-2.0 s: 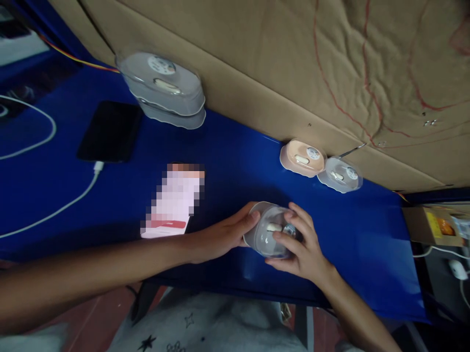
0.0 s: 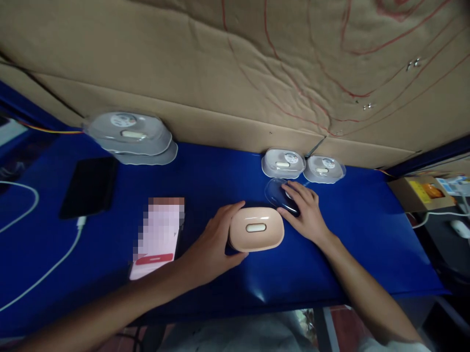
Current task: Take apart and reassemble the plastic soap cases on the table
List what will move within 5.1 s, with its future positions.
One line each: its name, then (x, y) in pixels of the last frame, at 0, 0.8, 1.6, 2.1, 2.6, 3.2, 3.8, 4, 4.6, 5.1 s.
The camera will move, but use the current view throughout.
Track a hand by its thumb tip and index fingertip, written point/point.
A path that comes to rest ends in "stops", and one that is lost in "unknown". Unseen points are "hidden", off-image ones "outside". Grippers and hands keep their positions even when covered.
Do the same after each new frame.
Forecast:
peach soap case body: (257, 230) (297, 200) (259, 225) (253, 223) (248, 221) (250, 223) (250, 230) (250, 228) (327, 209) (341, 175)
clear lid of peach case: (281, 195) (283, 196) (283, 196) (283, 196) (278, 193) (276, 194) (254, 227) (254, 224) (329, 206) (344, 172)
cream base of peach case: (256, 228) (253, 224) (229, 227) (226, 231) (246, 221) (248, 222) hidden hidden hidden hidden
gray soap case body: (283, 165) (283, 165) (283, 165) (283, 165) (283, 165) (283, 165) (283, 165) (283, 165) (283, 165) (260, 181)
clear lid of gray case: (284, 160) (284, 160) (284, 160) (284, 160) (284, 160) (284, 160) (284, 160) (284, 160) (284, 160) (261, 176)
left hand: (243, 249)/(243, 204) (236, 213)/(237, 206) (237, 213)/(248, 207) (230, 206)/(250, 205) (233, 210)/(246, 206) (232, 207)/(245, 207) (232, 209)/(248, 211) (232, 208)/(248, 212) (258, 209)/(258, 188) (260, 196)/(265, 180)
right hand: (280, 210)/(282, 186) (295, 231)/(288, 202) (261, 245)/(249, 225) (263, 242)/(249, 225) (283, 212)/(282, 185) (281, 213)/(283, 187) (267, 249)/(255, 232) (265, 248)/(255, 229) (333, 225)/(337, 204) (344, 184)/(347, 169)

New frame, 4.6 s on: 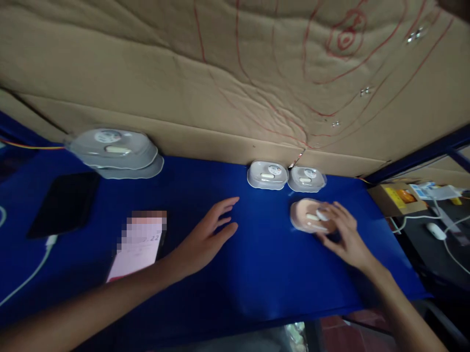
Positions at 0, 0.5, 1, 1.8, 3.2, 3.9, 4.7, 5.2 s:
peach soap case body: (311, 217) (323, 184) (254, 179) (254, 179) (254, 179) (256, 180) (221, 189) (233, 211)
clear lid of peach case: (313, 214) (326, 181) (255, 174) (255, 174) (255, 174) (259, 175) (222, 184) (235, 205)
gray soap case body: (267, 177) (246, 192) (228, 215) (230, 215) (291, 188) (298, 180) stops
clear lid of gray case: (268, 172) (246, 187) (229, 208) (231, 210) (292, 184) (300, 175) stops
gray soap case body: (306, 180) (306, 180) (306, 180) (306, 180) (215, 179) (235, 215) (260, 198) (259, 175)
clear lid of gray case: (308, 176) (308, 176) (308, 176) (308, 176) (214, 172) (234, 209) (262, 193) (260, 170)
left hand: (240, 220)/(242, 199) (245, 207)/(250, 191) (217, 231)/(225, 215) (219, 233)/(228, 215) (214, 187)/(216, 172) (227, 226)/(240, 210) (218, 203)/(222, 193) (225, 232)/(235, 206)
right hand: (319, 233)/(320, 212) (327, 192)/(329, 178) (308, 174)/(290, 182) (271, 164)/(272, 160) (301, 200)/(297, 182) (256, 194)/(248, 174) (261, 204)/(262, 182) (245, 239)/(238, 205)

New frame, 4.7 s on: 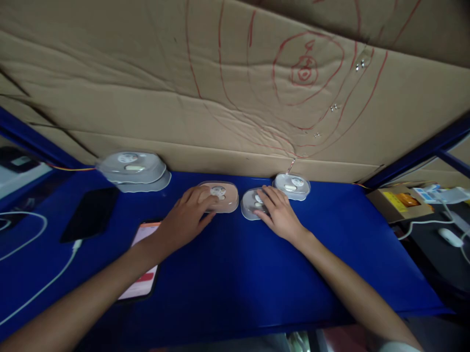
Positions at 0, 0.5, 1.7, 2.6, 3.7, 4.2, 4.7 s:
peach soap case body: (219, 198) (229, 218) (243, 228) (232, 236) (228, 235) (232, 231) (226, 235)
clear lid of peach case: (219, 194) (230, 212) (255, 208) (255, 208) (232, 231) (233, 227) (227, 229)
cream base of peach case: hidden hidden (233, 253) (210, 242) hidden hidden hidden
gray soap case body: (254, 205) (254, 184) stops
clear lid of gray case: (256, 200) (254, 180) stops
left hand: (215, 210)/(219, 202) (221, 238)/(230, 213) (233, 270)/(223, 216) (214, 222)/(234, 222) unknown
right hand: (255, 211)/(255, 190) (238, 243)/(232, 211) (251, 248)/(246, 233) (237, 267)/(230, 237) (244, 256)/(231, 233) (248, 253)/(241, 224) (248, 251)/(239, 229)

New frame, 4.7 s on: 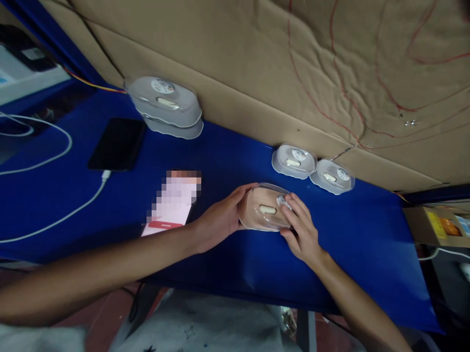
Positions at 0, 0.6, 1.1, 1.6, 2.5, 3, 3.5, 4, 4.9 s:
peach soap case body: (264, 210) (262, 208) (260, 187) (246, 149) (242, 148) stops
clear lid of peach case: (267, 205) (264, 204) (262, 183) (247, 144) (243, 142) stops
gray soap case body: (294, 162) (294, 162) (294, 162) (290, 169) (269, 215) (313, 189) (271, 213) (266, 218) (267, 208)
clear lid of gray case: (295, 157) (295, 157) (295, 157) (294, 164) (291, 185) (291, 185) (291, 185) (291, 185) (270, 201)
cream base of gray case: hidden hidden hidden hidden (256, 232) (269, 198) (250, 213) hidden hidden
left hand: (251, 187)/(262, 187) (260, 202)/(258, 184) (256, 199)/(251, 161) (245, 159)/(239, 123) (263, 241)/(270, 193) (250, 188)/(261, 192) (266, 235)/(256, 187) (264, 245)/(266, 191) (260, 225)/(254, 188)
right hand: (280, 232)/(282, 210) (271, 229)/(275, 204) (285, 215)/(302, 185) (289, 193)/(294, 173) (272, 244)/(268, 218) (332, 207)/(309, 183) (284, 243)/(278, 212) (270, 252)/(270, 218) (289, 224)/(288, 199)

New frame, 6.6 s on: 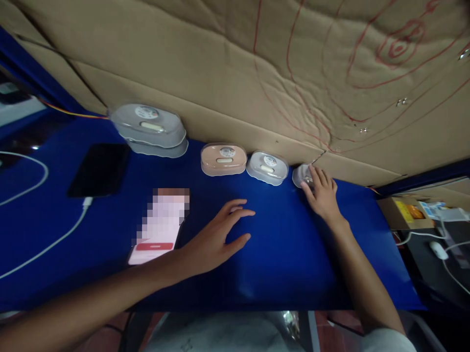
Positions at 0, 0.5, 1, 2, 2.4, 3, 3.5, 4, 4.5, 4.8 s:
gray soap case body: (303, 177) (269, 232) (264, 234) (260, 226) (252, 232) (255, 218) (258, 230) (257, 228) (292, 198) (316, 185)
clear lid of gray case: (304, 173) (280, 211) (295, 195) (295, 195) (295, 195) (279, 206) (261, 225) (260, 224) (294, 194) (318, 182)
cream base of gray case: hidden (269, 232) (265, 235) (239, 230) (236, 241) (255, 219) hidden hidden hidden hidden
left hand: (247, 235)/(256, 217) (251, 261)/(258, 212) (247, 250)/(257, 235) (258, 254)/(244, 200) (258, 266)/(262, 216) (252, 245)/(248, 201) (255, 256)/(255, 206) (256, 252)/(256, 205) (240, 213)/(244, 181) (227, 182)/(232, 169)
right hand: (299, 186)/(307, 167) (280, 236)/(278, 209) (278, 248)/(271, 221) (268, 254)/(265, 223) (271, 261)/(258, 229) (290, 230)/(285, 201) (263, 255)/(262, 225) (262, 252)/(262, 224) (293, 213)/(297, 192) (314, 195)/(323, 180)

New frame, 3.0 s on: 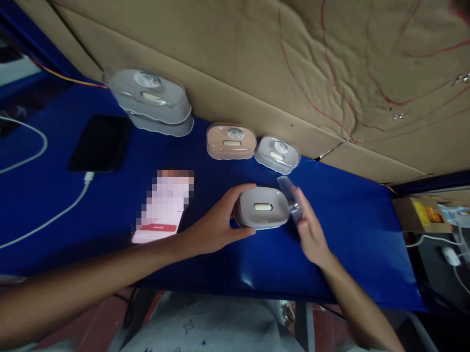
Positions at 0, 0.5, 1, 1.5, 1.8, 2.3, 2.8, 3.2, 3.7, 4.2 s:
peach soap case body: (231, 143) (231, 143) (231, 143) (231, 143) (237, 146) (265, 207) (266, 223) (261, 209) (293, 189) (255, 211)
clear lid of peach case: (232, 137) (232, 137) (232, 137) (232, 137) (238, 141) (269, 203) (289, 191) (294, 186) stops
cream base of peach case: hidden hidden hidden hidden hidden hidden (263, 223) (248, 230) (258, 214) (231, 210)
gray soap case body: (263, 207) (265, 219) (264, 217) (301, 189) (329, 177) (294, 160) stops
clear lid of gray case: (289, 197) (269, 214) (268, 213) (304, 185) (331, 174) (296, 156) stops
left hand: (257, 234)/(256, 188) (259, 246)/(263, 194) (261, 242)/(264, 193) (246, 200)/(253, 166) (234, 166)/(240, 152) (247, 218)/(262, 198) (243, 241)/(261, 205) (255, 243)/(255, 187) (250, 208)/(241, 181) (244, 197)/(244, 185)
right hand: (299, 222)/(296, 191) (268, 245)/(269, 214) (266, 241)/(270, 213) (301, 205)/(308, 182) (325, 187)/(337, 172) (274, 214)/(283, 174) (284, 205)/(286, 186) (264, 234)/(262, 211) (295, 216)/(283, 199) (256, 240)/(247, 220)

